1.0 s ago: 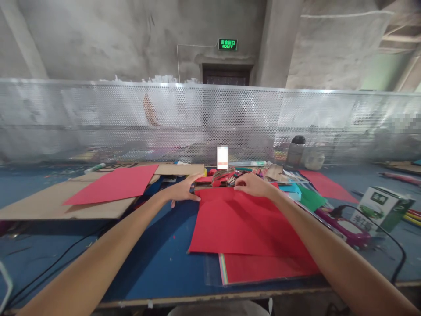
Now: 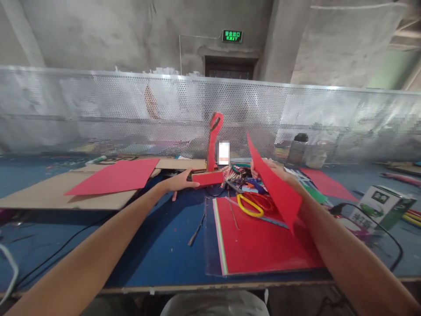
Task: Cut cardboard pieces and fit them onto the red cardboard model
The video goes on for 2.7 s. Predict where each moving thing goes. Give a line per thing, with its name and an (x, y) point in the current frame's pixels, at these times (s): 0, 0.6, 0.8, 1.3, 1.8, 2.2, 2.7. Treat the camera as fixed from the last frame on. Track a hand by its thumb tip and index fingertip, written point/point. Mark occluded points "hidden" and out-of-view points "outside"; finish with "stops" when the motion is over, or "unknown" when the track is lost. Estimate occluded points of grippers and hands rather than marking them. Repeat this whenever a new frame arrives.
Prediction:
red cardboard model: (210, 171) (209, 171) (210, 171) (204, 162) (215, 174) stops
red paper sheet: (275, 187) (261, 196) (259, 202) (265, 201) (246, 210) (254, 226) (245, 209)
left hand: (200, 186)/(198, 169) (200, 185)/(197, 171) (200, 186)/(198, 171) (196, 176)/(198, 162) (200, 192)/(203, 171) (202, 192)/(205, 171) (202, 193)/(207, 173)
right hand: (253, 167)/(254, 170) (259, 169)/(256, 172) (258, 173)/(252, 175) (255, 169)/(250, 174) (245, 176)/(241, 180) (233, 182)/(237, 188) (233, 174)/(239, 181)

